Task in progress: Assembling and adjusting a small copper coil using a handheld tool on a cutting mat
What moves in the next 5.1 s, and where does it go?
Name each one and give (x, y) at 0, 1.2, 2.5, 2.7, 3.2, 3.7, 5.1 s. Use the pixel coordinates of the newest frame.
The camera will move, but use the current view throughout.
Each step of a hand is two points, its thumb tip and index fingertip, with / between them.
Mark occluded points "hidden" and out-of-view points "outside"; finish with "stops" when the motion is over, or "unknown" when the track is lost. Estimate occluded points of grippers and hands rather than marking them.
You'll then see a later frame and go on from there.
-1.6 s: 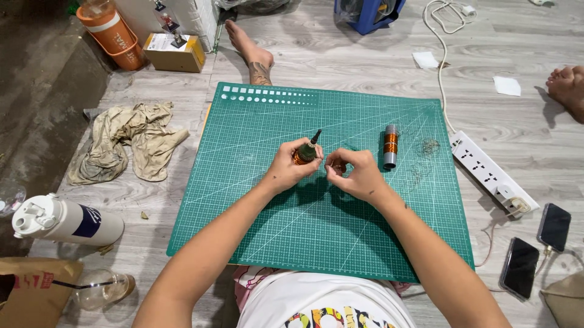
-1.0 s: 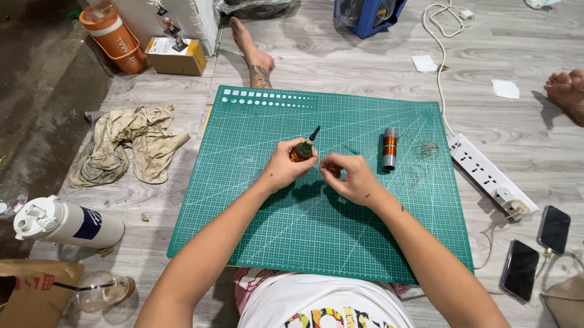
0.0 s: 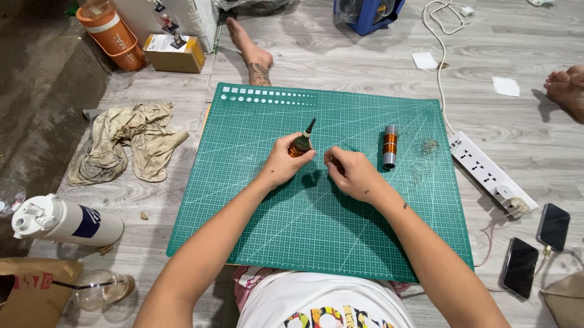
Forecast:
green pointed tool wound with copper coil: (301, 144) (310, 155) (288, 136) (287, 135) (287, 136) (285, 134) (301, 148)
left hand: (315, 154)/(312, 150) (321, 168)/(317, 161) (310, 141)/(303, 140) (308, 139)/(300, 140) (310, 140)/(302, 141) (307, 140)/(300, 139) (317, 157)/(314, 152)
right hand: (330, 167)/(327, 163) (328, 169)/(326, 165) (332, 155)/(330, 153) (336, 152)/(334, 151) (327, 155)/(328, 147) (331, 150)/(329, 151) (336, 147)/(329, 152)

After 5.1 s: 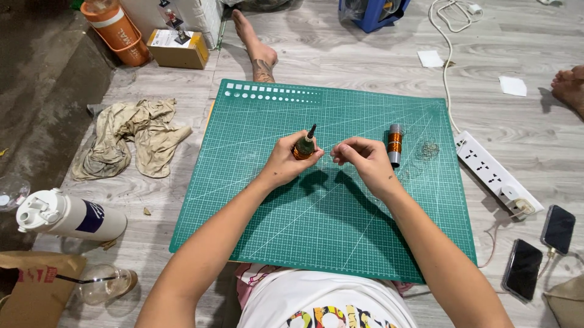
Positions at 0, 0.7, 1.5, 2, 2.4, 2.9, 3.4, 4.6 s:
green pointed tool wound with copper coil: (305, 146) (305, 147) (300, 141) (304, 145) (305, 146) (296, 138) (255, 111) (329, 165)
thin tangled copper wire: (427, 153) (427, 154) (427, 154) (427, 155) (428, 155) (428, 153) (434, 152) (443, 147)
left hand: (321, 155)/(318, 151) (321, 155)/(317, 150) (318, 153)/(316, 148) (322, 158)/(321, 152) (321, 160)/(320, 153) (316, 151)/(312, 147) (279, 120)/(273, 118) (326, 184)/(333, 171)
right hand: (340, 145)/(333, 150) (340, 151)/(338, 144) (350, 149)/(354, 149) (363, 136)/(366, 162) (357, 150)/(346, 125) (349, 146)/(347, 149) (356, 181)/(361, 195) (339, 185)/(332, 194)

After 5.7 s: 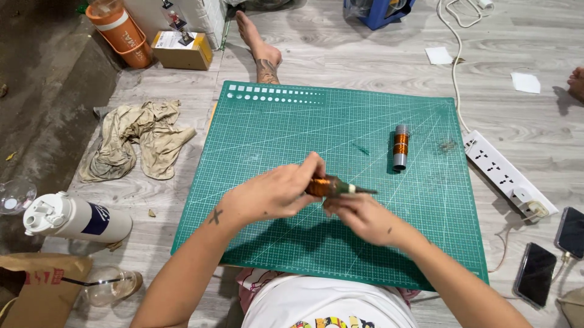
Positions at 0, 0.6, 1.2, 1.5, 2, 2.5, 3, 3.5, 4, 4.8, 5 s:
green pointed tool wound with copper coil: (330, 187) (321, 184) (320, 156) (317, 159) (311, 159) (315, 168) (309, 162) (315, 167) (311, 166) (306, 163) (306, 160)
thin tangled copper wire: (445, 149) (434, 156) stops
left hand: (316, 199)/(320, 174) (309, 200)/(309, 177) (334, 177)/(326, 153) (337, 176)/(335, 157) (319, 175)/(330, 148) (331, 183)/(329, 172) (330, 170)/(325, 168) (336, 176)/(331, 175) (335, 179)/(331, 177) (329, 173)/(324, 171) (327, 169)/(322, 167)
right hand: (335, 208)/(322, 213) (330, 209)/(318, 217) (335, 182)/(341, 189) (335, 182)/(341, 189) (335, 181)/(339, 187) (336, 182)/(339, 187) (342, 172)/(340, 168) (338, 173)/(337, 173) (347, 166)/(343, 165) (342, 171)/(338, 168) (334, 182)/(332, 178)

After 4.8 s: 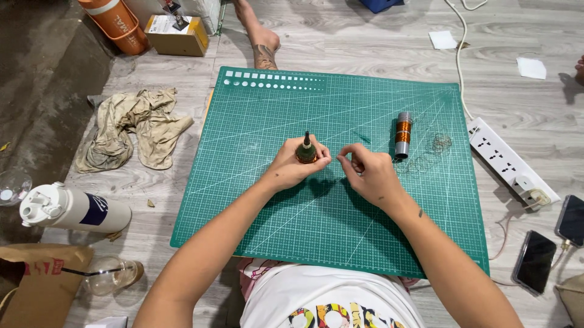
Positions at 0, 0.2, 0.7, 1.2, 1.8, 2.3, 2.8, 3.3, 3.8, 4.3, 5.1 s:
green pointed tool wound with copper coil: (307, 151) (306, 149) (300, 145) (246, 112) (300, 141) (308, 142) (338, 156) (355, 202) (349, 206) (323, 168) (330, 152)
thin tangled copper wire: (439, 148) (438, 147) (440, 148) (421, 158) (428, 149) (437, 142) (441, 138) (434, 142) (417, 165) (409, 170) (412, 161)
left hand: (330, 162)/(325, 160) (328, 157)/(323, 155) (322, 152)/(317, 149) (272, 112)/(264, 113) (322, 146)/(315, 146) (327, 162)/(324, 144) (328, 171)/(336, 151) (334, 213)/(348, 178) (318, 200)/(338, 191) (295, 174)/(314, 155) (331, 165)/(339, 146)
right hand: (343, 159)/(340, 156) (335, 171)/(333, 167) (337, 166)/(329, 162) (327, 181)/(321, 182) (344, 180)/(353, 145) (331, 164)/(329, 172) (345, 192)/(344, 200) (357, 167)/(357, 180) (358, 183)/(349, 190) (337, 197)/(327, 197) (342, 169)/(343, 184)

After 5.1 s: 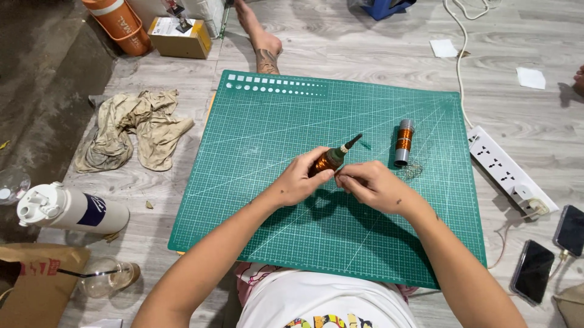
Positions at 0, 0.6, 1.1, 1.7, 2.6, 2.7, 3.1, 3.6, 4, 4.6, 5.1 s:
green pointed tool wound with copper coil: (330, 159) (324, 162) (315, 155) (302, 147) (307, 151) (306, 150) (305, 150) (305, 151) (308, 154) (309, 154) (314, 160)
left hand: (331, 172)/(339, 154) (333, 179)/(335, 162) (331, 169)/(328, 162) (326, 154)/(320, 151) (331, 162)/(324, 158) (329, 160)/(323, 156) (329, 159)/(322, 155) (331, 160)/(323, 156) (332, 165)/(325, 161) stops
right hand: (342, 176)/(342, 191) (344, 176)/(338, 188) (347, 181)/(335, 171) (352, 163)/(346, 152) (347, 163)/(344, 160) (346, 165)/(344, 162) (345, 166)/(341, 151) (341, 168)/(338, 158) (344, 165)/(337, 163) (351, 166)/(339, 162) (343, 164)/(341, 163)

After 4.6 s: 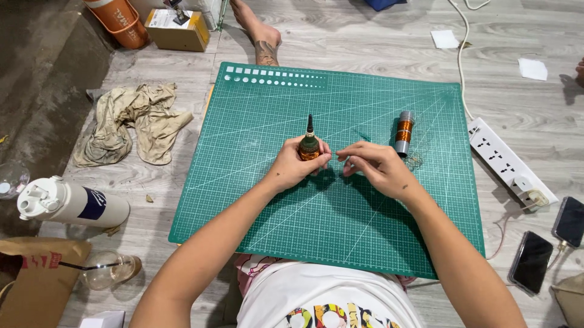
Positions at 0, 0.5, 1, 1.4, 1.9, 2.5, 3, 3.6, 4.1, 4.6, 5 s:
green pointed tool wound with copper coil: (309, 146) (314, 151) (317, 159) (314, 157) (314, 153) (313, 155) (300, 139) (313, 155) (300, 140) (281, 126) (270, 115)
left hand: (330, 158)/(325, 153) (333, 161)/(327, 156) (335, 165)/(330, 164) (335, 166)/(328, 163) (333, 164)/(327, 160) (333, 159)/(326, 157) (328, 147)/(317, 144) (339, 168)/(329, 162) (328, 149)/(317, 146) (309, 128)/(298, 129) (292, 118)/(285, 116)
right hand: (351, 157)/(339, 154) (343, 155)/(341, 155) (349, 156)/(343, 148) (352, 163)/(337, 160) (346, 160)/(335, 157) (345, 163)/(341, 156) (342, 171)/(336, 141) (344, 151)/(349, 152) (348, 158)/(343, 168) (340, 168)/(337, 162) (346, 169)/(337, 171)

